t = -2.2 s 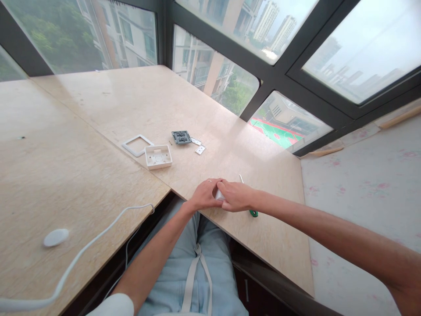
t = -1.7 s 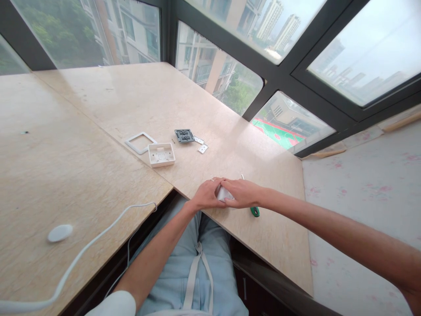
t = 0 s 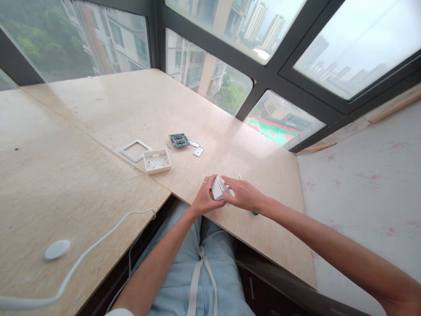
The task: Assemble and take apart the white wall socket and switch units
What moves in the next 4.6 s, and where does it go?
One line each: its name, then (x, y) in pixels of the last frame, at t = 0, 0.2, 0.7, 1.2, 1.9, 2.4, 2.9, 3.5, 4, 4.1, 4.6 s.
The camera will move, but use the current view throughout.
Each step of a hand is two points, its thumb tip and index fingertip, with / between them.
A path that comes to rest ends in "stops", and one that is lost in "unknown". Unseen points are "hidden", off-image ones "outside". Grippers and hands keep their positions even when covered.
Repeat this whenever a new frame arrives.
white wall socket unit with back box: (218, 189) (218, 189) (220, 191) (221, 190) (226, 194) (222, 193) (219, 192) (218, 193) (220, 190) stops
white socket cover frame: (224, 187) (225, 188) (224, 188) (225, 188) (237, 181) (240, 176) (200, 154) (184, 159) stops
green-handled screwdriver: (253, 211) (253, 211) (253, 211) (253, 211) (253, 211) (253, 211) (253, 211) (253, 211) (253, 211) (253, 211) (258, 192)
left hand: (227, 202)/(219, 174) (228, 201)/(218, 175) (230, 204)/(221, 176) (230, 203)/(220, 176) (225, 206)/(223, 179) (218, 206)/(218, 179) (217, 207)/(215, 177) (219, 205)/(218, 181) (216, 202)/(216, 177) (217, 202)/(216, 177) (221, 201)/(217, 175)
right hand: (224, 192)/(220, 186) (221, 199)/(218, 181) (224, 194)/(220, 180) (226, 192)/(219, 182) (247, 176)/(240, 177) (248, 160)/(245, 167) (203, 155)/(197, 151) (183, 165)/(181, 165) (240, 173)/(234, 176) (244, 179)/(239, 182) (247, 194)/(250, 190)

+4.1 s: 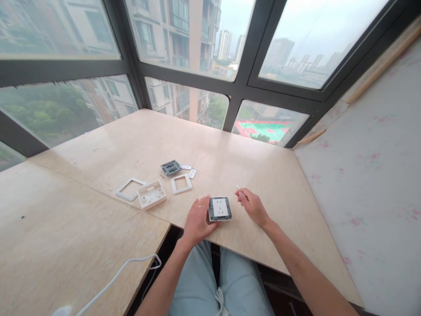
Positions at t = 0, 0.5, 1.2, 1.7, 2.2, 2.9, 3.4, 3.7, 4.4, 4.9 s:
white wall socket unit with back box: (220, 208) (221, 207) (228, 206) stops
green-handled screwdriver: (239, 189) (251, 205) (280, 203) (273, 196) (264, 195) (255, 192) (258, 195) (258, 195) (253, 193) (253, 194)
left hand: (219, 223)/(213, 196) (223, 220)/(214, 193) (232, 219)/(223, 192) stops
right hand: (239, 192)/(235, 196) (248, 207)/(251, 201) (285, 205)/(297, 201) (290, 188)/(280, 185) (274, 185)/(266, 185) (250, 182)/(259, 189) (259, 184)/(262, 191) (258, 184)/(263, 191) (249, 191)/(250, 182) (247, 182)/(263, 185)

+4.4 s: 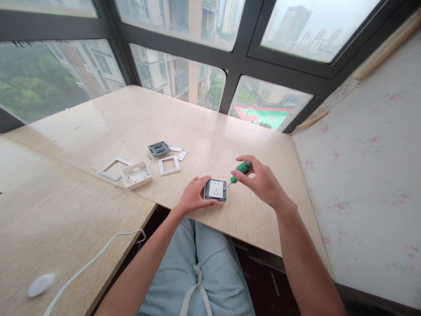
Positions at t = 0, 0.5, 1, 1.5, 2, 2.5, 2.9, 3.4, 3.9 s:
right hand: (233, 171)/(236, 163) (232, 162)/(249, 167) (231, 173)/(232, 159) (239, 177)/(229, 157) (240, 175)/(227, 168) (238, 169)/(235, 169) (236, 164)/(247, 167) (236, 165)/(249, 167) (239, 165)/(250, 170)

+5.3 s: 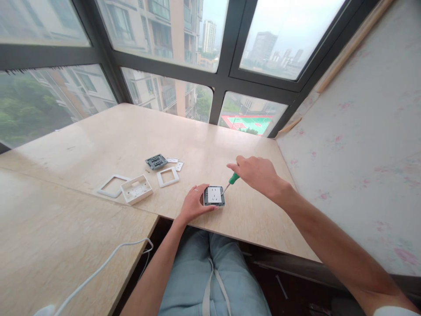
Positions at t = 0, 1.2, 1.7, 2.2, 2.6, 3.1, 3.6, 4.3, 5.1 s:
green-handled screwdriver: (234, 179) (235, 171) (220, 175) (211, 174) (209, 174) (208, 174) (209, 172) (208, 178) (214, 175)
left hand: (216, 208)/(210, 185) (217, 208)/(209, 185) (218, 208)/(210, 184) (217, 207)/(209, 183) (211, 181)/(209, 161) (211, 176)/(211, 157) (220, 167)/(209, 165) (222, 176)/(204, 169) (227, 175)/(212, 171)
right hand: (231, 166)/(239, 168) (236, 167)/(234, 164) (219, 172)/(219, 170) (203, 174)/(205, 173) (206, 178)/(196, 152) (213, 194)/(211, 163) (213, 207)/(210, 186) stops

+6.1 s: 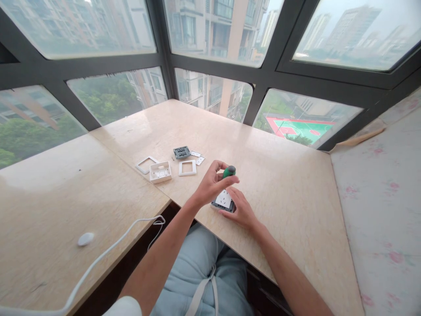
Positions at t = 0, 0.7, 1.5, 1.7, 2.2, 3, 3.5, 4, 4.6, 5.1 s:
green-handled screwdriver: (227, 176) (220, 176) (217, 174) (225, 174) (221, 173) (223, 177) (223, 171) (224, 173) (225, 174) (217, 170)
left hand: (237, 177)/(228, 171) (220, 165)/(226, 163) (217, 165)/(223, 156) (233, 176)/(227, 165) (243, 175)/(232, 170) (237, 179)/(222, 166) (223, 170)/(227, 158) unknown

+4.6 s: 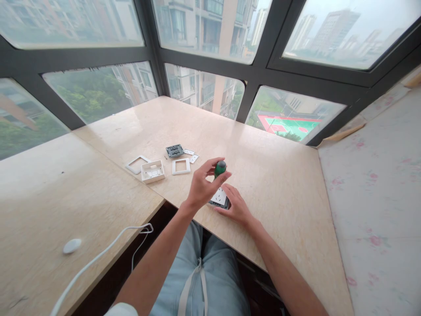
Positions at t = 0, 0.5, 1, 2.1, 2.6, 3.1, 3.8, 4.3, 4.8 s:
green-handled screwdriver: (219, 171) (211, 167) (211, 171) (207, 167) (175, 184) (179, 186) (181, 178) (176, 175) (176, 175)
left hand: (229, 174)/(225, 159) (215, 165)/(216, 152) (228, 171)/(217, 155) (216, 166)/(206, 158) (181, 184)/(168, 182) (177, 191)/(174, 189) (175, 185)/(179, 181) (209, 210)/(210, 184) (212, 209)/(216, 184)

